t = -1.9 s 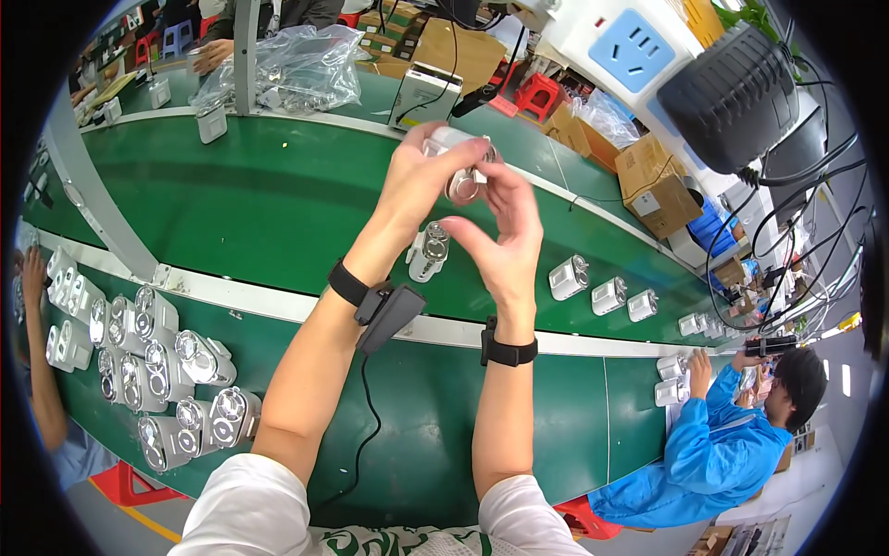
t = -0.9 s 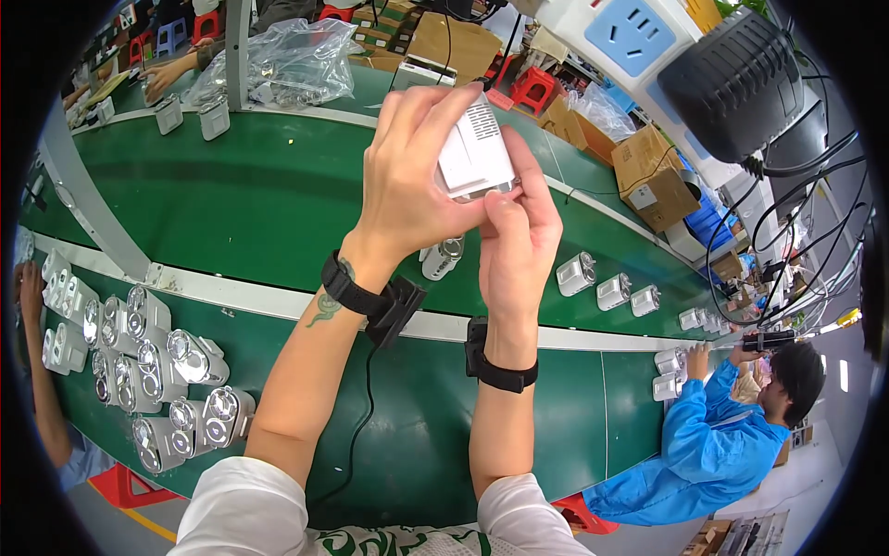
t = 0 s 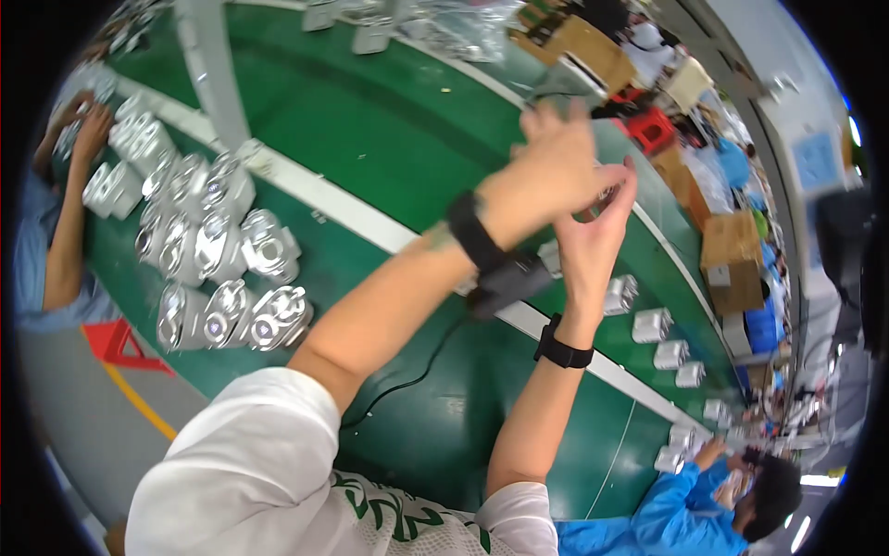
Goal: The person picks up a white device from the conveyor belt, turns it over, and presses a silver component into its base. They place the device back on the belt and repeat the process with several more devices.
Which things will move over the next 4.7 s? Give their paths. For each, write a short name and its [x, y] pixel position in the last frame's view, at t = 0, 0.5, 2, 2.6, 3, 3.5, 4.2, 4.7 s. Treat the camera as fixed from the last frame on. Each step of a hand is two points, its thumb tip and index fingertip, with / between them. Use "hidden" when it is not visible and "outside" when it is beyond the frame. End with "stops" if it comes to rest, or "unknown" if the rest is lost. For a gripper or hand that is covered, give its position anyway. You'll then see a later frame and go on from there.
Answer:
white device with silver top: [594, 199] [533, 238] stops
white device with silver top: [281, 318] [281, 318] [659, 194] [665, 190] [679, 183] [682, 196] [691, 189] [695, 198]
left hand: [627, 175]/[594, 133] [735, 391]/[744, 345] [706, 187]/[694, 193] [708, 214]/[691, 162] [683, 229]/[718, 129] [684, 231]/[734, 150] [683, 232]/[729, 137] [679, 229]/[741, 150]
right hand: [545, 200]/[613, 163] [433, 259]/[435, 191] [643, 224]/[699, 200] [654, 237]/[677, 221] [683, 249]/[714, 201] [680, 250]/[715, 206] [689, 251]/[720, 200] [681, 251]/[719, 204]

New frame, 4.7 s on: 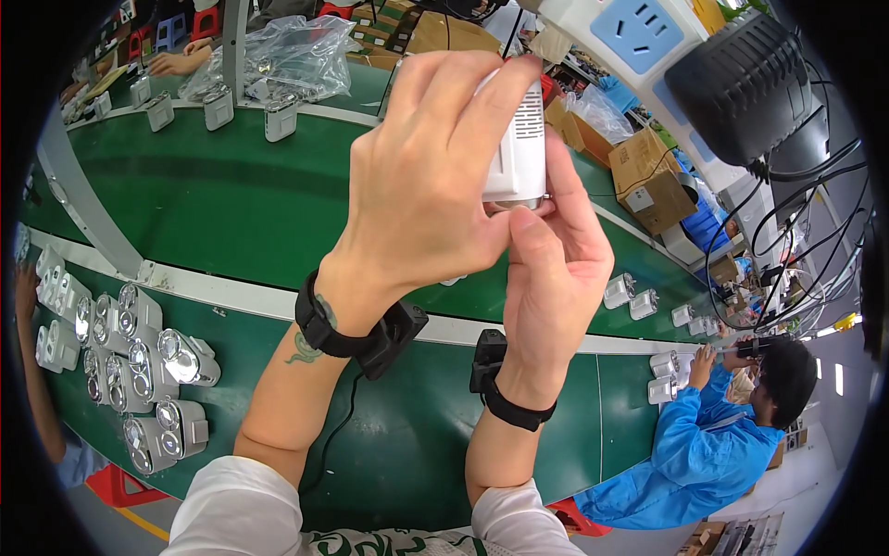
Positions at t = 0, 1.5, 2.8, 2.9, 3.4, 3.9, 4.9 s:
white device with silver top: [511, 145] [434, 256] stops
white device with silver top: [281, 118] [388, 116] [448, 150] [448, 134] [476, 147] stops
left hand: [512, 185]/[535, 66] [392, 124]/[381, 94] [484, 133]/[471, 121] [490, 144]/[459, 105] [491, 180]/[483, 88] [485, 180]/[489, 89] [486, 184]/[493, 81]
right hand: [515, 208]/[551, 136] [394, 205]/[471, 143] [445, 196]/[471, 155] [463, 194]/[489, 145] [494, 192]/[505, 137] [493, 194]/[511, 136] [488, 201]/[514, 133]

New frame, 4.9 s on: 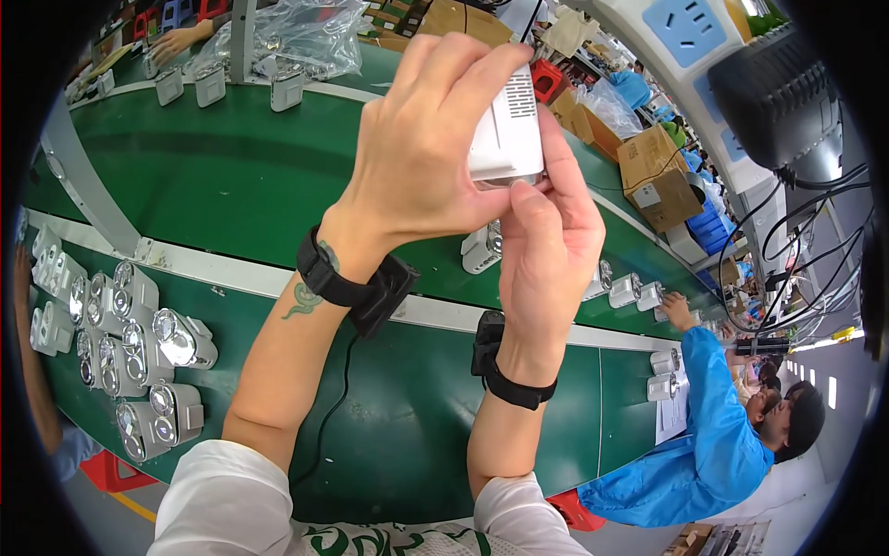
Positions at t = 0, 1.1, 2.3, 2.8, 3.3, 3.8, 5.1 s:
white device with silver top: [506, 131] [515, 147] [546, 173] [562, 200] [578, 207] [503, 160] [459, 243]
white device with silver top: [286, 90] [286, 90] [286, 90] [286, 90] [286, 90] [286, 90] [466, 155]
left hand: [511, 165]/[528, 59] [538, 140]/[543, 99] [501, 267]/[543, 73] [528, 312]/[602, 108] [543, 317]/[622, 114] [478, 204]/[504, 98] [480, 160]/[459, 127]
right hand: [515, 181]/[541, 115] [508, 179]/[570, 106] [532, 261]/[560, 140] [538, 282]/[553, 152] [561, 291]/[567, 163] [477, 234]/[544, 139] [446, 171]/[496, 130]

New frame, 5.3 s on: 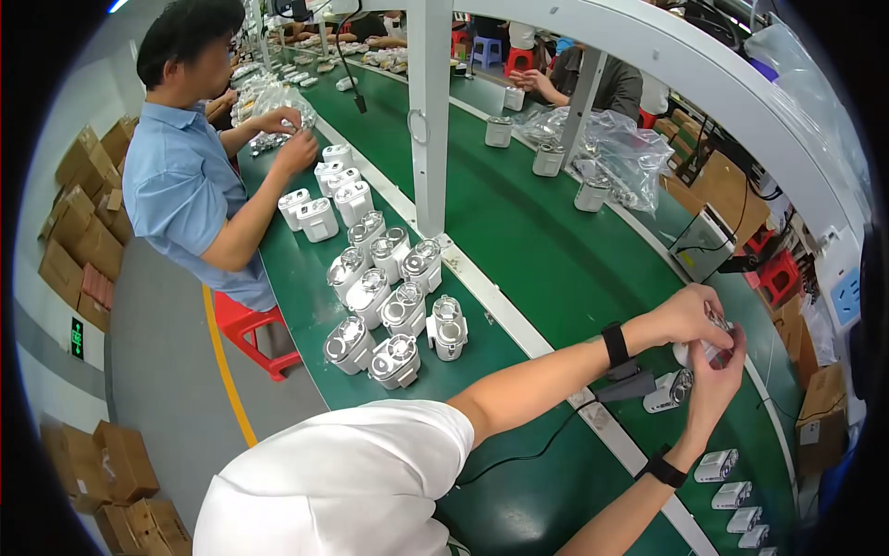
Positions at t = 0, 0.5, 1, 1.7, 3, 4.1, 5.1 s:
white device with silver top: [713, 338] [715, 351] [731, 314] [772, 332] [656, 377] [667, 395] [667, 395]
white device with silver top: [592, 193] [592, 193] [592, 193] [592, 193] [622, 207] [729, 344] [721, 328]
left hand: [728, 341]/[718, 319] [741, 315]/[740, 347] [747, 323]/[740, 297] [742, 361]/[769, 308] [654, 221]/[629, 191] [712, 352]/[738, 330] [738, 326]/[732, 301]
right hand: [698, 341]/[737, 323] [705, 358]/[733, 329] [721, 359]/[738, 345] [740, 367]/[767, 324] [643, 384]/[670, 356] [724, 329]/[746, 323] [732, 343]/[737, 334]

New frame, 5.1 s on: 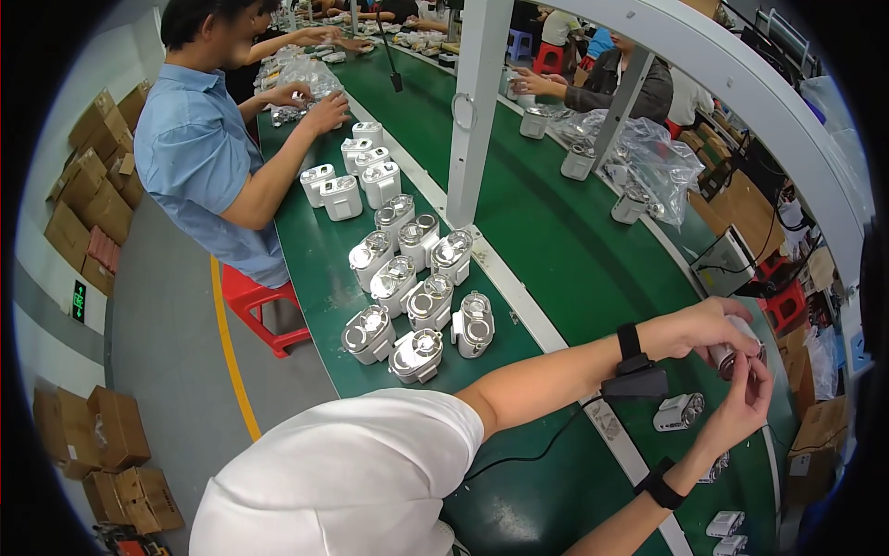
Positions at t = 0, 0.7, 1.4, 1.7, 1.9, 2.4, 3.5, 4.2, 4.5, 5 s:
white device with silver top: [736, 347] [745, 328] [772, 348] [764, 342] [763, 346] [774, 331] [763, 345] [676, 407] stops
white device with silver top: [629, 206] [629, 206] [629, 206] [629, 206] [629, 206] [629, 206] [629, 206] [674, 246] [754, 358] [752, 360]
left hand: [752, 348]/[747, 321] [756, 358]/[750, 312] [753, 385]/[791, 311] [749, 371]/[783, 306] [751, 373]/[783, 309] [742, 370]/[780, 283] [756, 343]/[748, 311] [678, 249]/[673, 239] [740, 359]/[756, 337] [760, 354]/[751, 327]
right hand: [743, 363]/[748, 355] [757, 369]/[769, 353] [760, 386]/[780, 352] [759, 379]/[777, 344] [764, 385]/[781, 351] [756, 368]/[781, 333] [734, 352]/[765, 344] [665, 386]/[711, 356] [748, 360]/[765, 356] [741, 364]/[772, 348]

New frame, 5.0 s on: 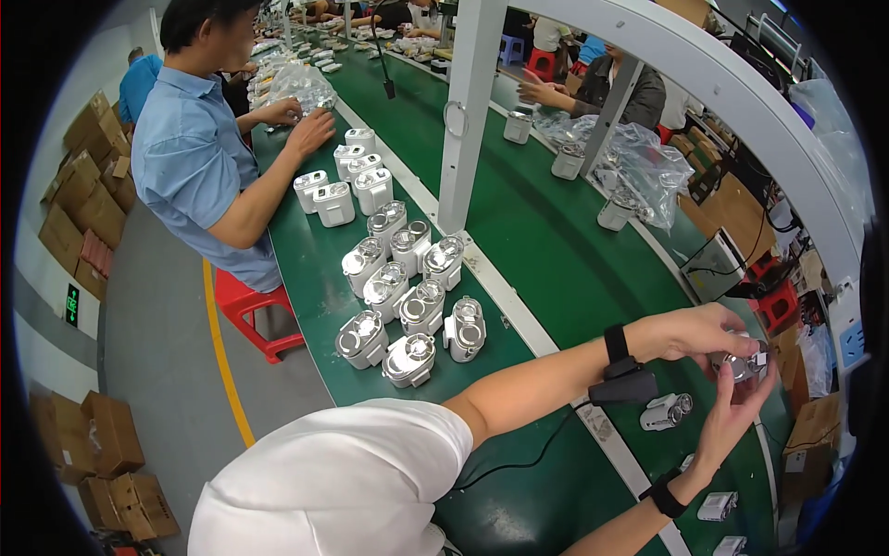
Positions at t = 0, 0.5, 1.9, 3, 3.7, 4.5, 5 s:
white device with silver top: [743, 361] [739, 353] [761, 343] [751, 328] [759, 343] [652, 403] [663, 409]
white device with silver top: [615, 211] [615, 211] [615, 211] [615, 211] [615, 211] [662, 259] [702, 285]
left hand: [751, 355]/[742, 329] [757, 337]/[748, 326] [739, 368]/[783, 305] [729, 350]/[772, 295] [734, 365]/[782, 308] [657, 259]/[653, 234] [700, 303]/[710, 286]
right hand: [732, 365]/[763, 349] [735, 362]/[761, 347] [739, 376]/[767, 339] [731, 365]/[760, 328] [737, 378]/[767, 345] [653, 409]/[671, 382] [698, 358]/[739, 346]

